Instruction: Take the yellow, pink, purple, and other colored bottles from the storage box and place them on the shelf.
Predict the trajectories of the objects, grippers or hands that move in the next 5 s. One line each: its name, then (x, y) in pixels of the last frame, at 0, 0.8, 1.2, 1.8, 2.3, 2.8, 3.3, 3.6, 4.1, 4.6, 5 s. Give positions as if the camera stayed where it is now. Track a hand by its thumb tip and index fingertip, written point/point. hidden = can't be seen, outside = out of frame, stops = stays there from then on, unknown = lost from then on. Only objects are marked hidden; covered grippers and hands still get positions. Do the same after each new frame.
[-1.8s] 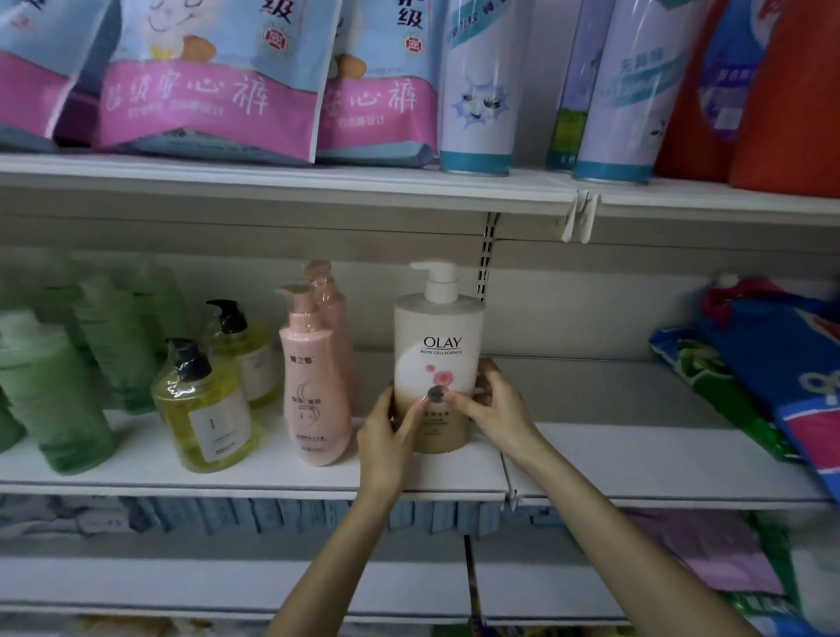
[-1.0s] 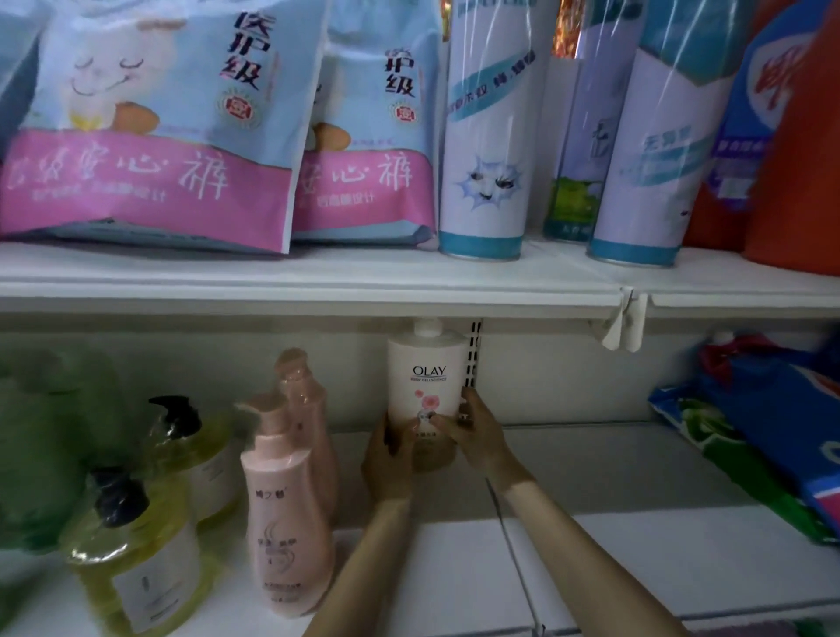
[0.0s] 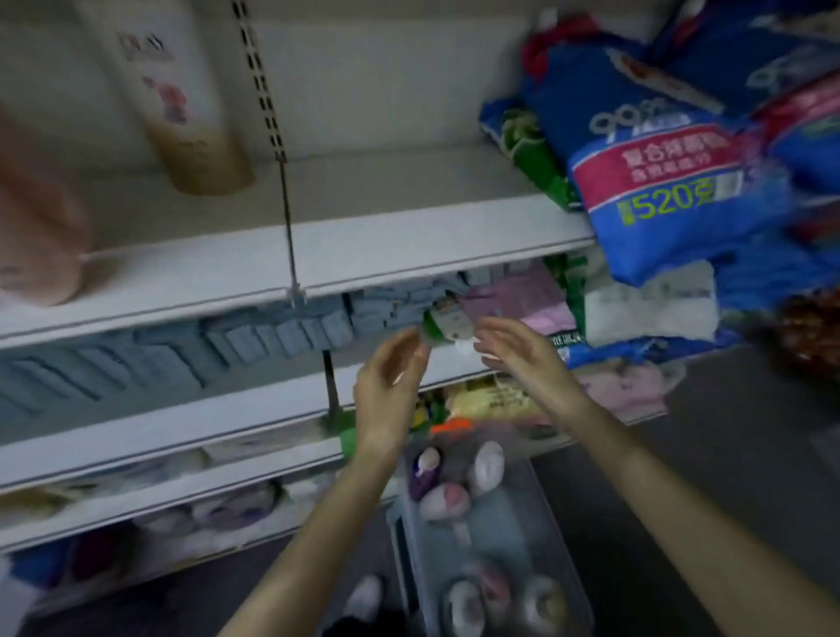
Olay pump bottle with green leaf label: (487, 469) (487, 469) (483, 464) (488, 475) (496, 509) (495, 539) (496, 554) (381, 484) (97, 193) (111, 151) (114, 151)
left hand: (433, 348)/(425, 333) (478, 480)/(481, 472) (487, 479)/(493, 478) (464, 475)/(484, 485) (475, 500)/(492, 512) (493, 510)/(487, 496) (486, 415)/(478, 409) (281, 313)/(292, 289) (134, 211)/(131, 191) (126, 162)/(117, 153) (119, 162)/(122, 167)
right hand: (484, 341)/(476, 329) (514, 466)/(505, 462) (512, 468)/(502, 463) (514, 489)/(515, 469) (497, 522)/(499, 496) (496, 517)/(493, 490) (463, 502)/(472, 428) (390, 427)/(394, 352) (137, 197)/(158, 130) (137, 150)/(156, 99) (121, 143)/(163, 113)

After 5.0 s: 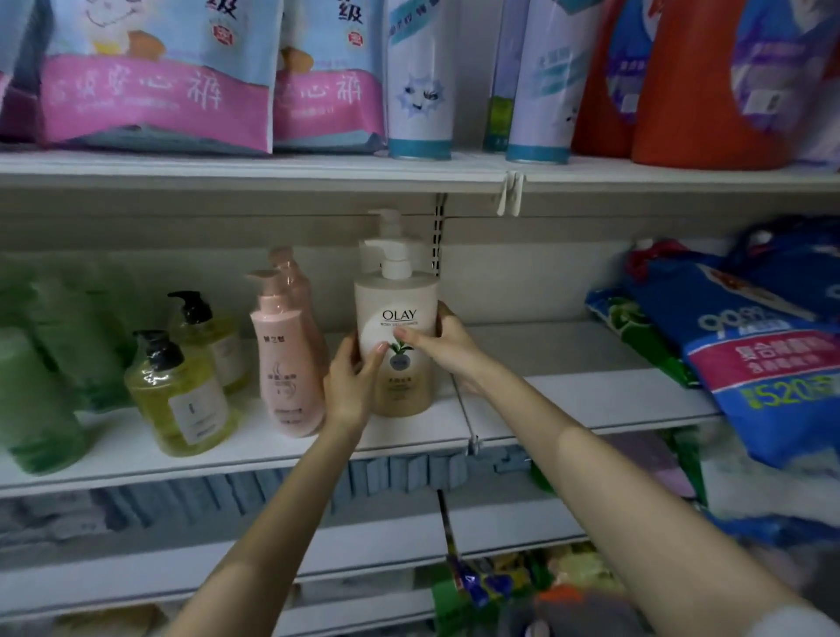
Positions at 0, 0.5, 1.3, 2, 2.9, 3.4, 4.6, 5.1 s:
purple Lux pump bottle: outside outside outside outside outside outside (575, 398) (523, 364)
left hand: (384, 342)/(376, 342) (440, 432)/(412, 412) outside outside outside outside (594, 401)/(552, 376) (520, 361)/(504, 344)
right hand: (392, 332)/(408, 309) (545, 441)/(539, 421) outside outside/(535, 623) outside (579, 630)/(574, 615) (615, 316)/(575, 308) (543, 302)/(539, 285)

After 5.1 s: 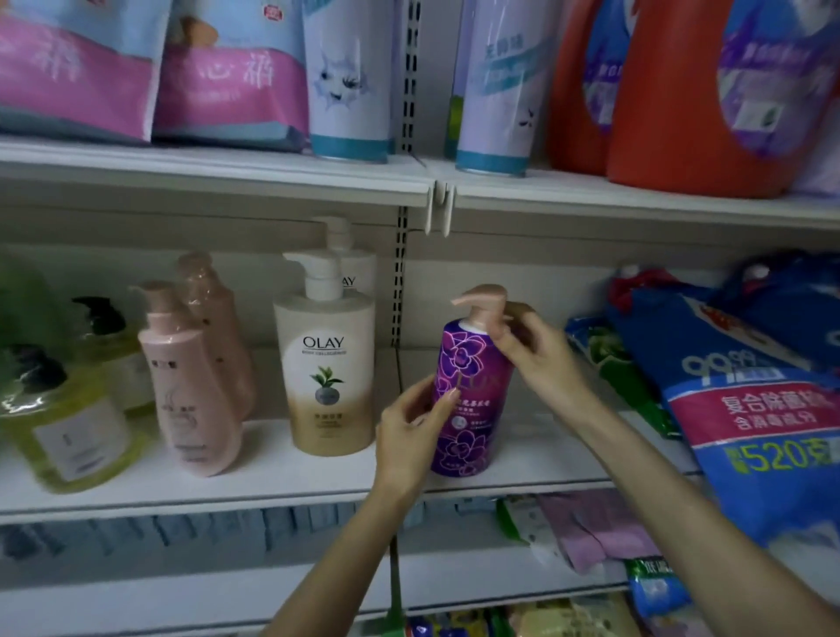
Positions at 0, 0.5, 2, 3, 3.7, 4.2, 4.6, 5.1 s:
purple Lux pump bottle: (470, 397) (466, 374) (431, 352) hidden hidden hidden hidden hidden
left hand: (458, 395)/(445, 373) (455, 412)/(438, 390) (421, 389)/(407, 367) outside outside outside outside outside
right hand: (484, 331)/(483, 310) (464, 402)/(475, 377) (432, 385)/(438, 364) outside outside outside outside outside

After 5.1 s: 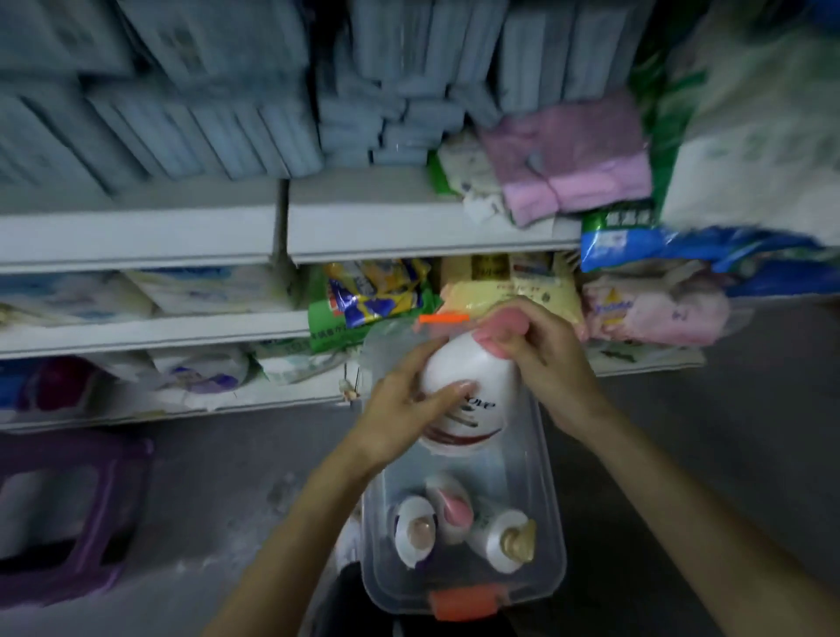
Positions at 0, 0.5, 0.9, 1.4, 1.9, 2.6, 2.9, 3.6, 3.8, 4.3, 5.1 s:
white Dove bottle with pink pump: (466, 390) outside hidden outside outside outside outside outside stops
white Lux bottle with purple flowers: (413, 529) (413, 529) (413, 529) (413, 529) (413, 529) (413, 529) (413, 529) (413, 529) (413, 529) (413, 529) (399, 489)

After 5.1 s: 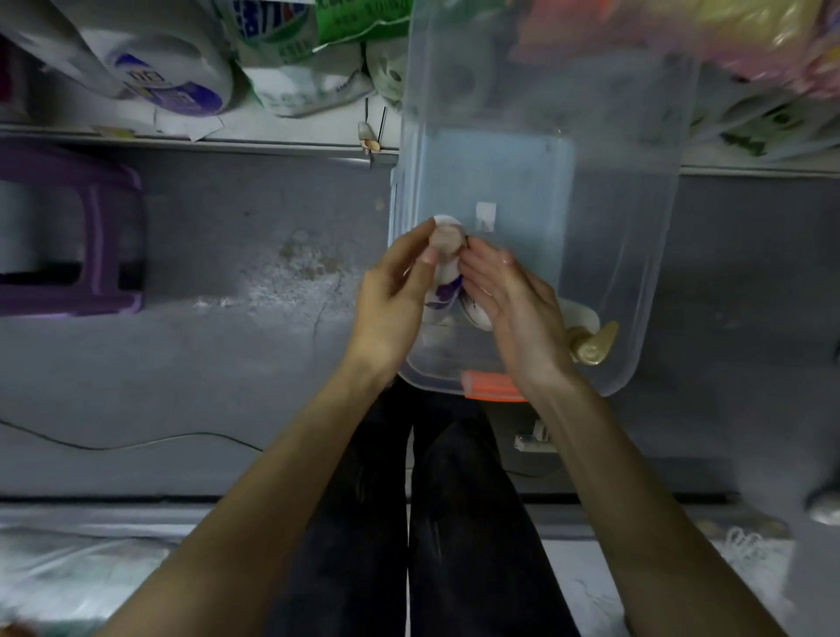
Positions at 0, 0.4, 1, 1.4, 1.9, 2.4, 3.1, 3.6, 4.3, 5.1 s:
white Lux bottle with purple flowers: (442, 273) (448, 259) (444, 245) (457, 236) hidden hidden hidden hidden hidden hidden
left hand: (429, 252)/(435, 224) (430, 197)/(452, 187) (418, 195)/(443, 179) (434, 203)/(447, 176) unknown
right hand: (499, 249)/(466, 236) (459, 209)/(461, 174) (445, 203)/(446, 183) (463, 189)/(464, 161) unknown

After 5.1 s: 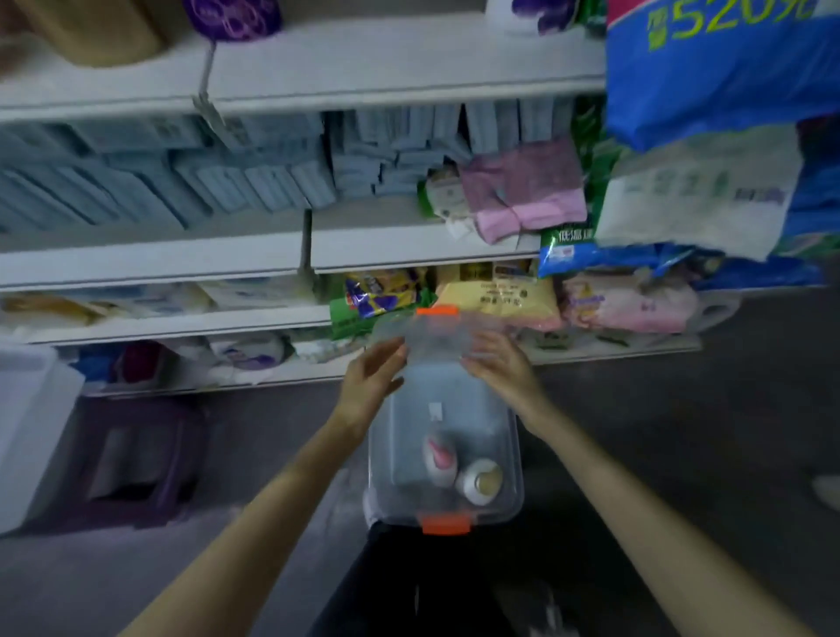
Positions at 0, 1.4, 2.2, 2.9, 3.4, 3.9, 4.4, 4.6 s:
white Dove bottle with pink pump: (440, 460) (414, 467) (380, 408) outside outside outside outside outside
left hand: (403, 352)/(406, 342) (383, 454)/(370, 437) (387, 401)/(382, 362) outside outside outside outside (274, 34)/(277, 32)
right hand: (460, 367)/(470, 340) (433, 461)/(441, 453) (400, 337)/(398, 319) outside outside outside outside (441, 89)/(447, 55)

